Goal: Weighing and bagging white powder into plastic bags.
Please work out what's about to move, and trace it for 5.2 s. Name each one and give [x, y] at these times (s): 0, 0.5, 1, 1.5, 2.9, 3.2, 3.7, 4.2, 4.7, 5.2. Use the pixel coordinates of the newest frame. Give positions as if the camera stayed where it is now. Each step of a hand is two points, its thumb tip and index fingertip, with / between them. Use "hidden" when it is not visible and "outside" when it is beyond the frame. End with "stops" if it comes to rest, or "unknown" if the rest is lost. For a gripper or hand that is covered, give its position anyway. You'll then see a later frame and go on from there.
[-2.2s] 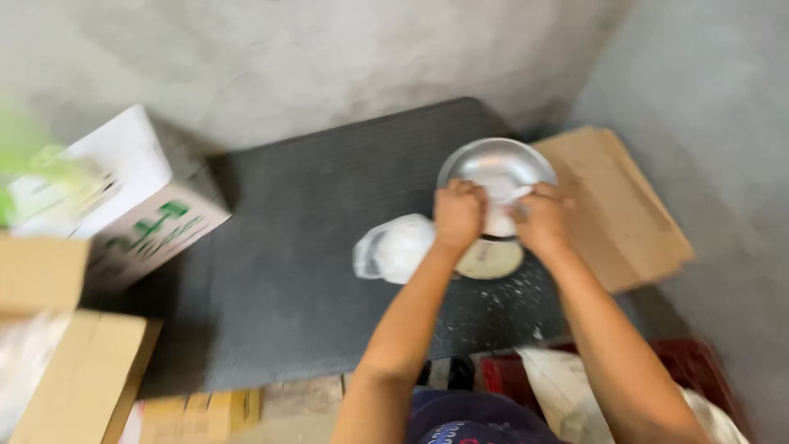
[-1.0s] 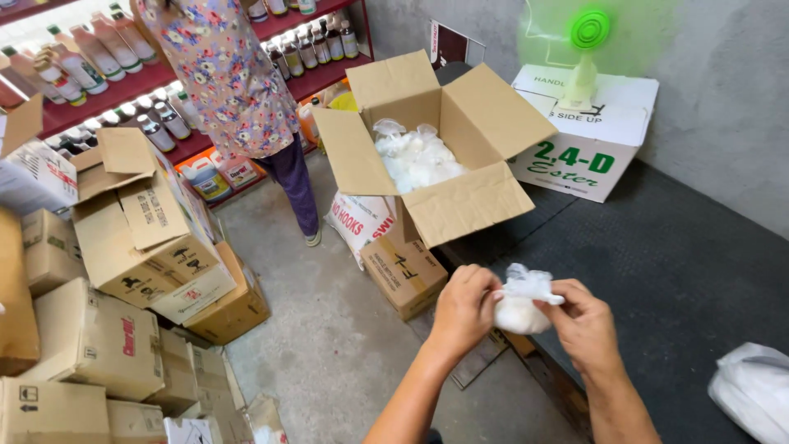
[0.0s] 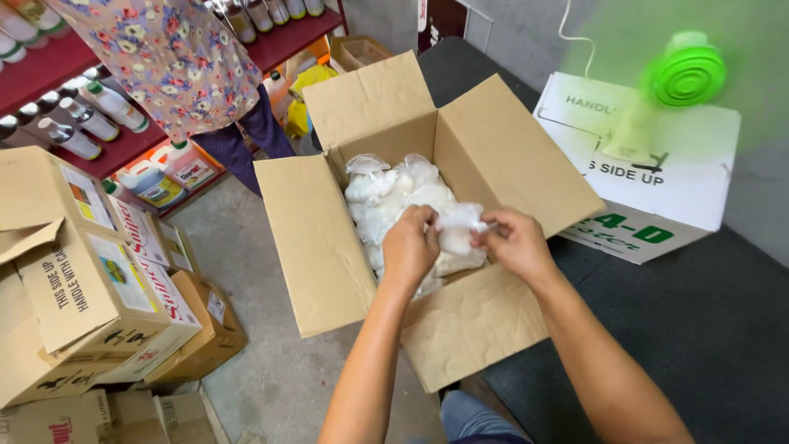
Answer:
small filled bag of white powder: [459, 232] [428, 181] [425, 182] [406, 177] [406, 177] [406, 177] hidden hidden hidden hidden
left hand: [436, 231]/[434, 223] [411, 179]/[411, 177] [413, 184]/[415, 173] [431, 197]/[418, 171] [444, 347]/[414, 286] outside/[510, 400] outside outside outside outside
right hand: [481, 235]/[478, 224] [441, 183]/[442, 183] [440, 179]/[436, 169] [435, 194]/[438, 181] [472, 344]/[501, 304] outside/[586, 437] outside outside outside outside

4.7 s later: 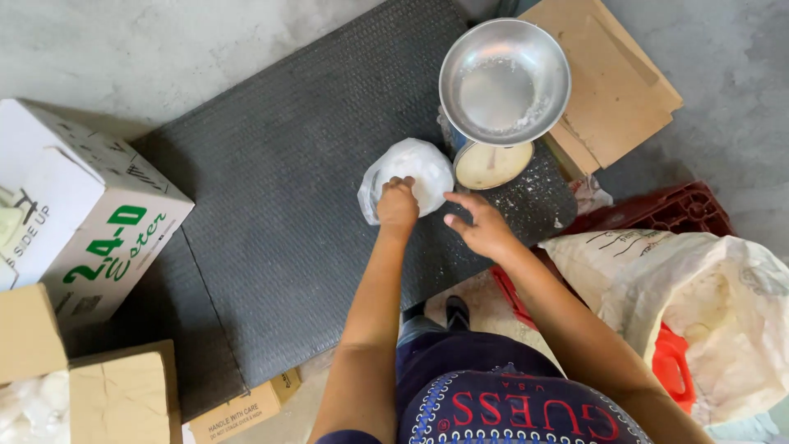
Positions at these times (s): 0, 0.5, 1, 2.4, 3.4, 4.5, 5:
thin translucent plastic bag with handles: hidden [393, 186] [443, 217] [493, 239] [516, 218] [522, 60] [519, 74]
left hand: [409, 197]/[412, 185] [401, 189]/[395, 187] [425, 213]/[423, 204] [470, 235]/[472, 232] [462, 185]/[471, 175] [492, 95]/[478, 42] [502, 121]/[490, 49]
right hand: [449, 218]/[447, 194] [487, 246]/[486, 222] [460, 233]/[456, 200] [498, 257]/[497, 226] [570, 233]/[566, 208] [582, 84]/[556, 32] [568, 109]/[554, 55]

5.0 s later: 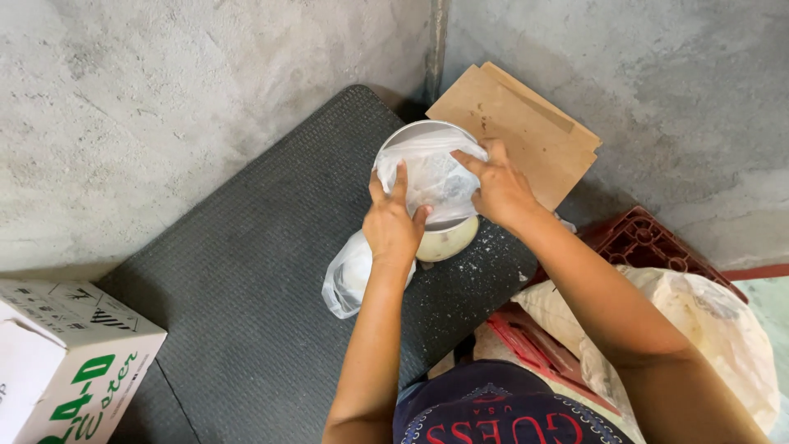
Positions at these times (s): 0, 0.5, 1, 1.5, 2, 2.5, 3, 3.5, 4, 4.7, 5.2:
thin translucent plastic bag with handles: [429, 175] [452, 185] [452, 185] [452, 185] [452, 185] [452, 185] [452, 185] [452, 185] [452, 185] [452, 185] [415, 175]
red plastic scoop: [673, 406] [673, 406] [670, 392] [614, 366] [651, 345] [649, 372] [634, 343] [632, 342] [670, 370] [651, 337] [478, 199]
large white woven sack of powder: [684, 345] [684, 345] [684, 345] [666, 342] [650, 344] [659, 351] [650, 347] [648, 351] [642, 347] [632, 356] [632, 356]
left hand: [428, 215]/[397, 162] [500, 276]/[506, 244] [648, 360]/[652, 332] [677, 346]/[657, 340] [636, 351]/[604, 352] [646, 370]/[620, 370] [648, 370]/[623, 369] [648, 373]/[623, 374] [645, 366]/[617, 365] [559, 294]/[545, 295] [412, 223]/[401, 197]
right hand: [481, 194]/[454, 154] [519, 287]/[520, 249] [704, 415]/[715, 390] [664, 400]/[667, 375] [701, 374]/[699, 372] [696, 399]/[700, 399] [672, 372]/[677, 362] [670, 368]/[676, 360] [733, 414]/[743, 406] [735, 389]/[741, 368] [501, 215]/[506, 198]

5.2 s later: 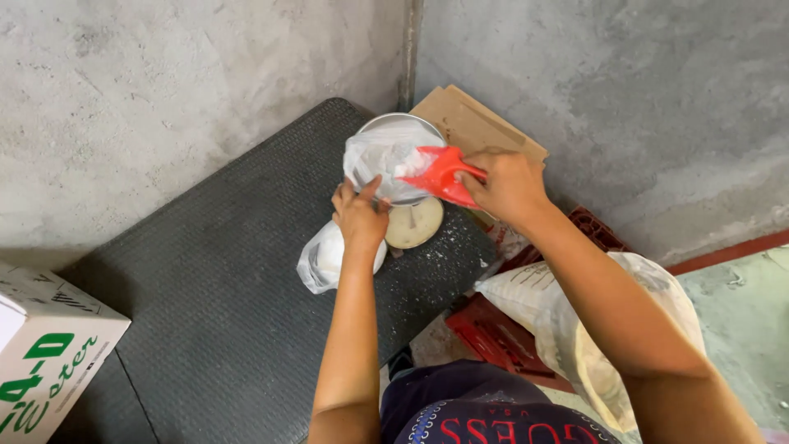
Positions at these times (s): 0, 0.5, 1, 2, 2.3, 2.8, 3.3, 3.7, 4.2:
thin translucent plastic bag with handles: [390, 160] [385, 157] [391, 157] [392, 145] stops
red plastic scoop: [444, 174] [409, 158] [424, 154] [652, 367] [581, 363] [650, 373] [608, 352] [601, 350] [613, 336]
large white woven sack of powder: [604, 333] [604, 333] [604, 333] [581, 310] [585, 319] [578, 316] [581, 321] stops
left hand: [386, 200]/[376, 175] [384, 189]/[367, 163] [378, 188]/[360, 161] [589, 328]/[559, 326] [587, 332]/[573, 333] [583, 332]/[566, 340] [581, 345]/[564, 351] [592, 344]/[570, 352] [590, 341]/[568, 350]
right hand: [462, 177]/[466, 164] [423, 158]/[431, 153] [435, 151]/[439, 139] [694, 370]/[683, 370] [606, 367]/[601, 371] [671, 377]/[673, 374] [624, 365]/[631, 368] [616, 367]/[622, 367] [624, 350]/[628, 346]

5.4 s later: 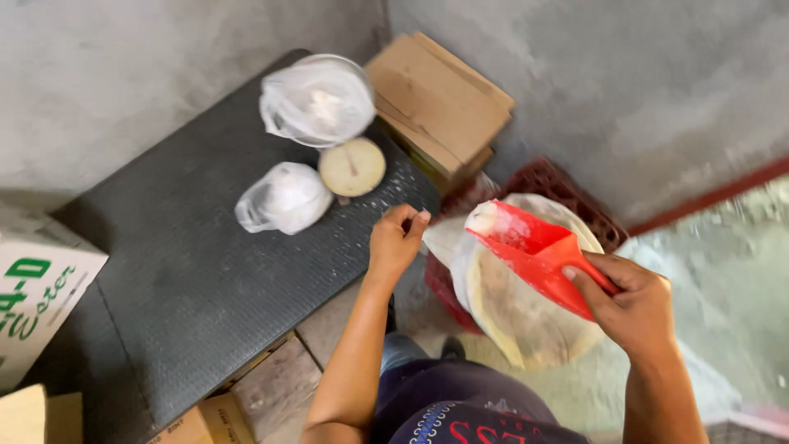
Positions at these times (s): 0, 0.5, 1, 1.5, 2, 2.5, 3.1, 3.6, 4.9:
thin translucent plastic bag with handles: [317, 102] [317, 102] [306, 115] [294, 110] [309, 96] stops
red plastic scoop: [539, 254] [360, 135] [297, 99] [312, 98] [506, 202] [537, 300] [508, 267] [502, 249] [503, 255]
large white woven sack of powder: [524, 284] [524, 284] [524, 284] [524, 284] [524, 284] [520, 274] [516, 280] [516, 279] [508, 275]
left hand: [427, 213]/[416, 221] [284, 146]/[274, 128] [305, 157]/[312, 151] [290, 156]/[295, 144] [416, 210]/[415, 202] [469, 264]/[451, 265] stops
right hand: [572, 271]/[578, 256] [378, 134]/[386, 121] [312, 97]/[317, 95] [327, 103]/[333, 89] [530, 209]/[539, 207] [556, 309]/[565, 302] [517, 281]/[525, 274] [511, 264]/[517, 263] [513, 269]/[519, 264]

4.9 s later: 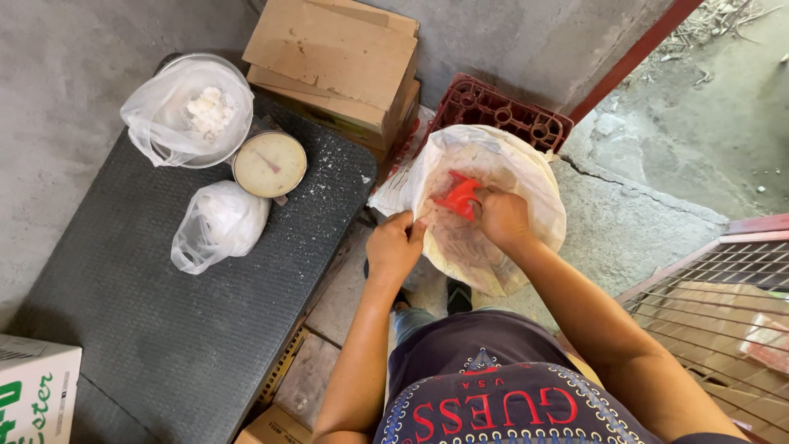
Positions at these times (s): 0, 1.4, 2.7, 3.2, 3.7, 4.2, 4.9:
thin translucent plastic bag with handles: [189, 112] [189, 112] [178, 129] [190, 110] stops
red plastic scoop: [460, 195] [322, 159] [154, 113] [343, 129] [494, 224] [445, 208] [479, 215]
large white woven sack of powder: [481, 206] [499, 205] [499, 205] [499, 205] [478, 195] stops
left hand: [425, 220]/[410, 232] [239, 197]/[238, 207] [157, 176]/[136, 163] [291, 182]/[289, 181] [420, 224]/[402, 233] stops
right hand: [474, 205]/[478, 197] [357, 150]/[350, 128] [172, 107]/[165, 92] [371, 123]/[372, 109] [518, 224]/[525, 211] [458, 219]/[465, 213] [500, 224]/[508, 210]

